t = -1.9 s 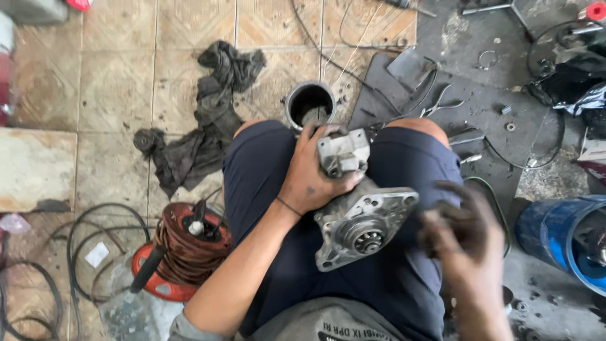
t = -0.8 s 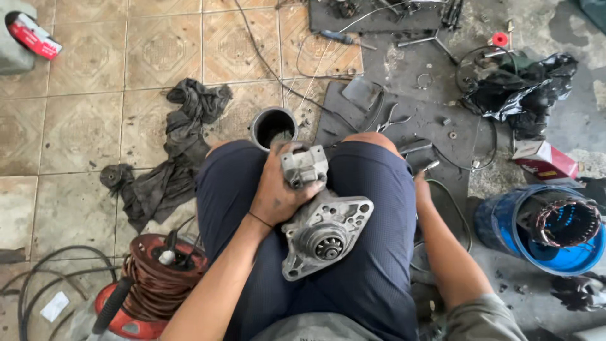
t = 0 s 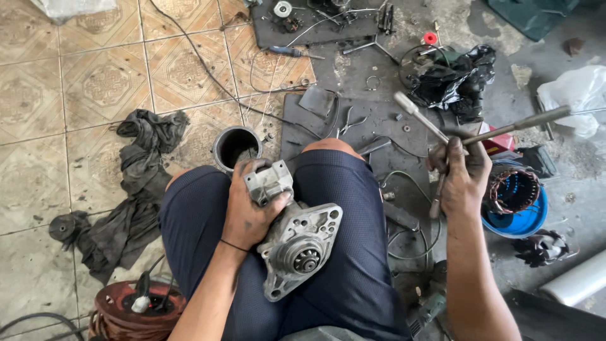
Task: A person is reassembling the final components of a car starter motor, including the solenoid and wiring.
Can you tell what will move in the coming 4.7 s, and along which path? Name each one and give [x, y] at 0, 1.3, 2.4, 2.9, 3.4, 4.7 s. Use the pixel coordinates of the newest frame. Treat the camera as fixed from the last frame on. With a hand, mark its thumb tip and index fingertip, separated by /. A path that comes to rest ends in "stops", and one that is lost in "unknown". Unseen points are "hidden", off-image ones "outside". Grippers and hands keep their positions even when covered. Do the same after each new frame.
starter motor: [292, 227] [294, 219] [295, 241] [294, 235] [293, 239] [294, 242]
Y-shaped socket wrench: [453, 145] [367, 196] [339, 293] [356, 239] [345, 269] [359, 273]
left hand: [287, 194]/[274, 168] [287, 187]/[270, 163] [293, 211]/[269, 174] [289, 201]/[270, 168] [290, 206]/[273, 174] [288, 209]/[276, 179]
right hand: [456, 139]/[446, 134] [352, 201]/[331, 169] [326, 326]/[324, 277] [342, 235]/[321, 206] [352, 295]/[334, 277] [396, 262]/[358, 232]

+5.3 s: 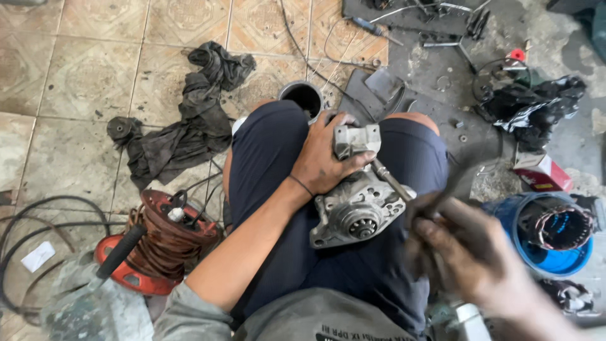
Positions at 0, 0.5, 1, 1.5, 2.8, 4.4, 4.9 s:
starter motor: [360, 189] [360, 191] [358, 191] [359, 188] [365, 177] [361, 152] [348, 182]
Y-shaped socket wrench: [431, 216] [419, 243] [422, 214] [444, 199] [486, 157] [444, 158] [444, 158]
left hand: [372, 155]/[359, 127] [372, 157]/[360, 126] [374, 156]/[361, 125] [371, 154]/[358, 126] [374, 152]/[363, 121] [366, 154]/[351, 113] [360, 154]/[347, 120]
right hand: [422, 230]/[423, 241] [424, 272]/[403, 240] [414, 221]/[415, 193] [473, 225]/[420, 179] [484, 168]/[480, 153] [442, 140]/[444, 141] [318, 245]/[382, 183]

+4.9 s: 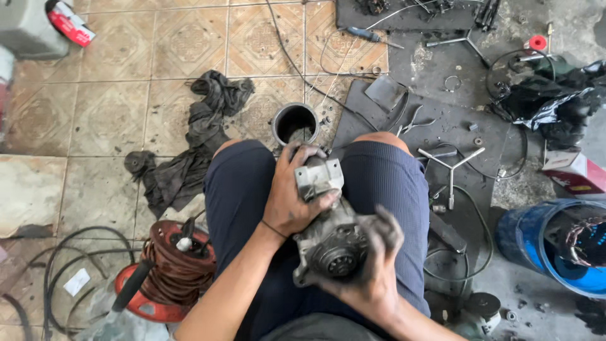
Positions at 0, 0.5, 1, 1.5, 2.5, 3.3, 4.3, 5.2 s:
starter motor: [329, 223] [330, 239] [355, 241] [352, 215] [337, 211] [316, 217] [317, 212] [322, 198]
long dark bolt: hidden [400, 233] [469, 207] [466, 192] [411, 179] hidden hidden hidden
left hand: [335, 196]/[324, 158] [334, 199]/[318, 166] [315, 242]/[301, 169] [301, 192]/[307, 139] [317, 181]/[317, 156] [317, 175]/[315, 153] [316, 168]/[314, 152] [298, 145]/[307, 151]
right hand: [306, 287]/[364, 222] [316, 268]/[370, 221] [379, 268]/[418, 211] [371, 257]/[415, 194] [330, 255]/[377, 173] [310, 215]/[305, 193] [302, 202]/[298, 186] [274, 182]/[282, 175]

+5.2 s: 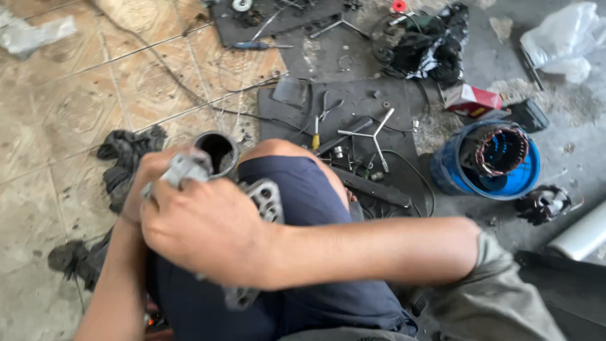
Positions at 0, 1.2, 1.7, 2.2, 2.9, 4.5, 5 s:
starter motor: [232, 213] [253, 201] [247, 207] [251, 201] [252, 203] [248, 203] [243, 208]
Y-shaped socket wrench: [374, 136] [376, 145] [247, 245] [247, 240] [265, 211] [226, 263] [188, 337]
left hand: [197, 171]/[208, 174] [210, 184]/[210, 173] [215, 191]/[207, 179] stops
right hand: [156, 222]/[167, 210] [394, 163]/[377, 148] [273, 229]/[250, 217] [271, 232]/[253, 213] [299, 168]/[276, 169] [254, 227]/[200, 198] [223, 338]/[218, 308]

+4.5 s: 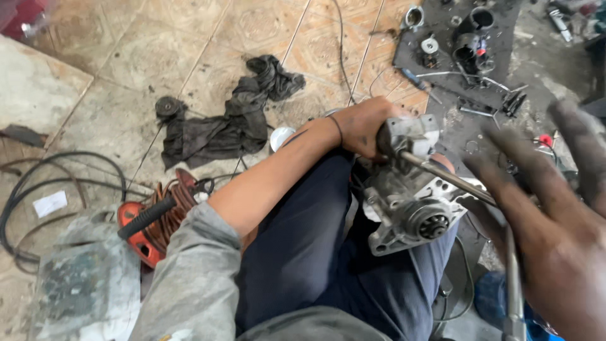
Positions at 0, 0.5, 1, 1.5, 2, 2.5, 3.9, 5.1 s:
Y-shaped socket wrench: [508, 210] [468, 234] [490, 197] [496, 238] [457, 234] [500, 222] [483, 225] [482, 225]
right hand: [473, 203]/[468, 155] [481, 255]/[443, 234] [482, 186]/[461, 190] [481, 256]/[472, 181] [463, 250]/[451, 232] [469, 230]/[458, 183] [488, 253]/[432, 261] [461, 230]/[467, 208]

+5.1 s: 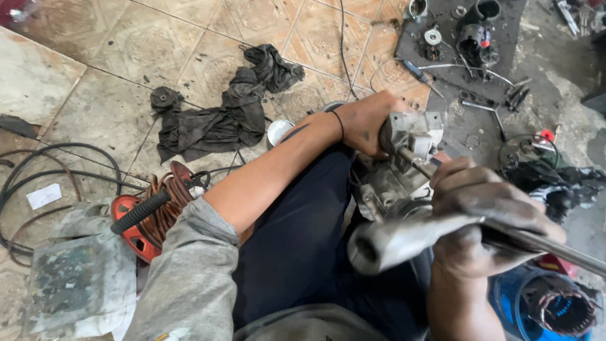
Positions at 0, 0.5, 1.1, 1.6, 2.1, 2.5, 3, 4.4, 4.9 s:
starter motor: [402, 175] [408, 175] [412, 186] [416, 184] [415, 188] [410, 194] [408, 184] stops
Y-shaped socket wrench: [483, 225] [498, 222] [513, 219] [535, 216] [547, 236] [534, 244] hidden [533, 245] [515, 248]
left hand: [400, 153]/[400, 140] [393, 158]/[410, 138] [396, 154]/[403, 147] [385, 148]/[379, 138] [379, 153]/[389, 142] [376, 147]/[384, 142] [380, 151]/[388, 135] [381, 153]/[389, 141] [379, 151]/[390, 140]

